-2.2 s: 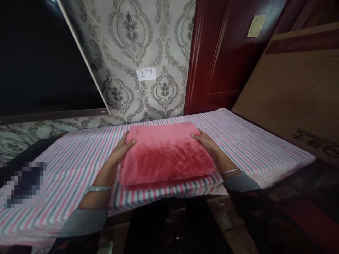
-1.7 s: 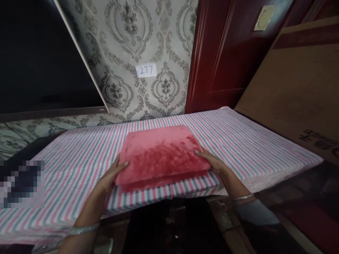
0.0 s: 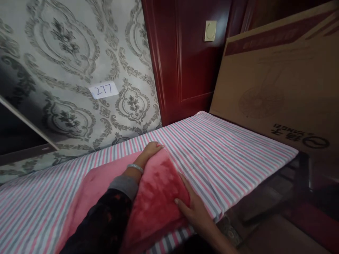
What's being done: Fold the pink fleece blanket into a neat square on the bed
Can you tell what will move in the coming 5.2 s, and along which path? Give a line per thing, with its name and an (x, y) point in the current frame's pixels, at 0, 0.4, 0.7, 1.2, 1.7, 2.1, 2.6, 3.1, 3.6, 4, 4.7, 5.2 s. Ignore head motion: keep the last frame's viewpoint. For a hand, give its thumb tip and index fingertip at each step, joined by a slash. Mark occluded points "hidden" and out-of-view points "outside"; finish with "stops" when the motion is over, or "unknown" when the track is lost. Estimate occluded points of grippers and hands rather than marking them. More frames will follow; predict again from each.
pink fleece blanket: (139, 195) (139, 195) (139, 195) (139, 195) (135, 198) (132, 204) stops
left hand: (163, 145)/(158, 149) (161, 144)/(159, 148) (158, 142)/(155, 147) (149, 149)/(146, 154) (149, 149)/(147, 153) (143, 152)/(141, 156) (140, 154)/(137, 158) (140, 154)/(140, 158) (122, 160)/(120, 165) (127, 162)/(126, 165) (105, 171)/(104, 174) (101, 170)/(104, 173)
right hand: (176, 200)/(177, 174) (177, 203)/(170, 194) (177, 202)/(174, 186) (181, 207)/(172, 203) (165, 217)/(168, 199) (173, 253)/(171, 251) (150, 232)/(134, 219) (152, 233)/(137, 224) outside/(100, 248) outside/(106, 248) outside outside

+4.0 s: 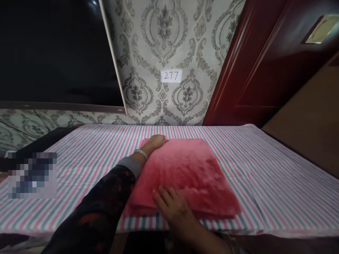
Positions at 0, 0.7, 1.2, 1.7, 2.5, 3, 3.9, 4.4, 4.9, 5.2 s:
left hand: (168, 140)/(164, 143) (151, 140)/(148, 142) (148, 138)/(148, 141) (154, 170)/(150, 153) (140, 159)/(132, 152) (141, 164)/(134, 155) (166, 177)/(161, 159) (152, 183)/(147, 166) (187, 201)/(189, 179) (185, 205)/(188, 185)
right hand: (160, 203)/(153, 193) (146, 205)/(131, 193) (146, 210)/(130, 197) (191, 172)/(192, 157) (213, 163)/(211, 156) (216, 166)/(209, 158) (182, 183)/(181, 165) (192, 201)/(190, 180) (183, 165)/(177, 153) (178, 170)/(172, 158)

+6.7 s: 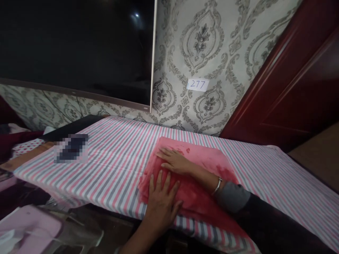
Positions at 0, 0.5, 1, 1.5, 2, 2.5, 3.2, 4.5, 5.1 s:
left hand: (176, 197)/(180, 182) (176, 200)/(179, 184) (173, 197)/(178, 182) (194, 210)/(201, 192) (196, 210)/(200, 197) (195, 207)/(205, 193) (231, 228)/(231, 207) (167, 181)/(163, 164) (146, 190)/(160, 175)
right hand: (160, 163)/(155, 152) (154, 148)/(152, 143) (158, 143)/(156, 136) (184, 170)/(178, 156) (184, 150)/(180, 143) (196, 156)/(192, 145) (203, 151)/(199, 146) (194, 184)/(189, 170) (237, 221)/(234, 197)

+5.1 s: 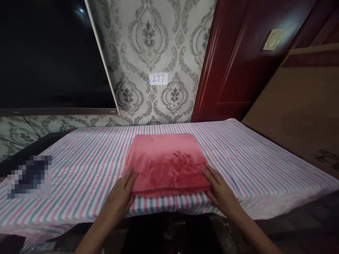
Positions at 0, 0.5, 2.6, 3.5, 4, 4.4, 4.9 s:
pink fleece blanket: (166, 162) (174, 152) (169, 158) (174, 157) stops
left hand: (128, 191)/(138, 173) (121, 161)/(128, 147) (142, 128)/(138, 124) (140, 172)/(141, 159) (149, 182)/(153, 169) (171, 163)/(167, 149) (173, 169)/(168, 155)
right hand: (209, 188)/(202, 169) (222, 153)/(215, 142) (195, 123)/(196, 121) (215, 170)/(211, 158) (202, 179)/(198, 165) (179, 160)/(177, 147) (179, 164)/(177, 152)

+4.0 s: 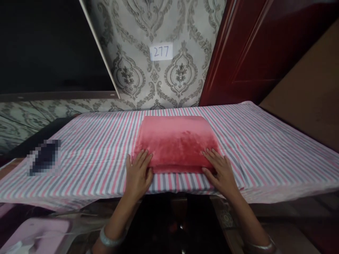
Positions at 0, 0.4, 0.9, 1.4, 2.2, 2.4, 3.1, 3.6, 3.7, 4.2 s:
left hand: (149, 167)/(153, 155) (172, 150)/(169, 135) (175, 156)/(170, 141) (132, 164)/(137, 158) (131, 162)/(134, 161) (132, 162)/(136, 159) (142, 164)/(140, 170) (138, 168)/(142, 173) (138, 167)/(141, 171) (132, 163)/(132, 157)
right hand: (204, 166)/(201, 153) (181, 146)/(180, 133) (181, 150)/(179, 138) (182, 150)/(181, 139) (151, 132)/(144, 130) (147, 130)/(136, 131) (147, 123)/(144, 118) (146, 127)/(145, 122) (146, 126)/(145, 122) (179, 130)/(178, 123)

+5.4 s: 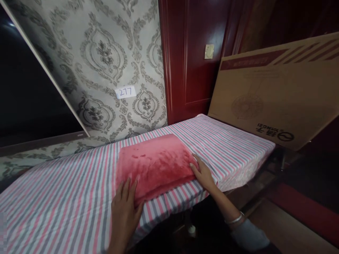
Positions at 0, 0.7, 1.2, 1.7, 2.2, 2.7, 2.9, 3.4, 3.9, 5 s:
left hand: (140, 197)/(137, 181) (141, 198)/(139, 182) (144, 177)/(142, 165) (155, 184)/(148, 168) (146, 176)/(141, 164) (142, 178)/(134, 167) (142, 178)/(133, 167) (140, 148)/(135, 144) (135, 151)/(133, 149) (175, 195)/(173, 175)
right hand: (191, 164)/(191, 155) (193, 161)/(192, 151) (173, 162)/(172, 147) (167, 172)/(166, 159) (172, 162)/(170, 153) (176, 160)/(174, 151) (176, 160)/(174, 151) (163, 138)/(162, 133) (165, 144)/(164, 141) (148, 160)/(143, 153)

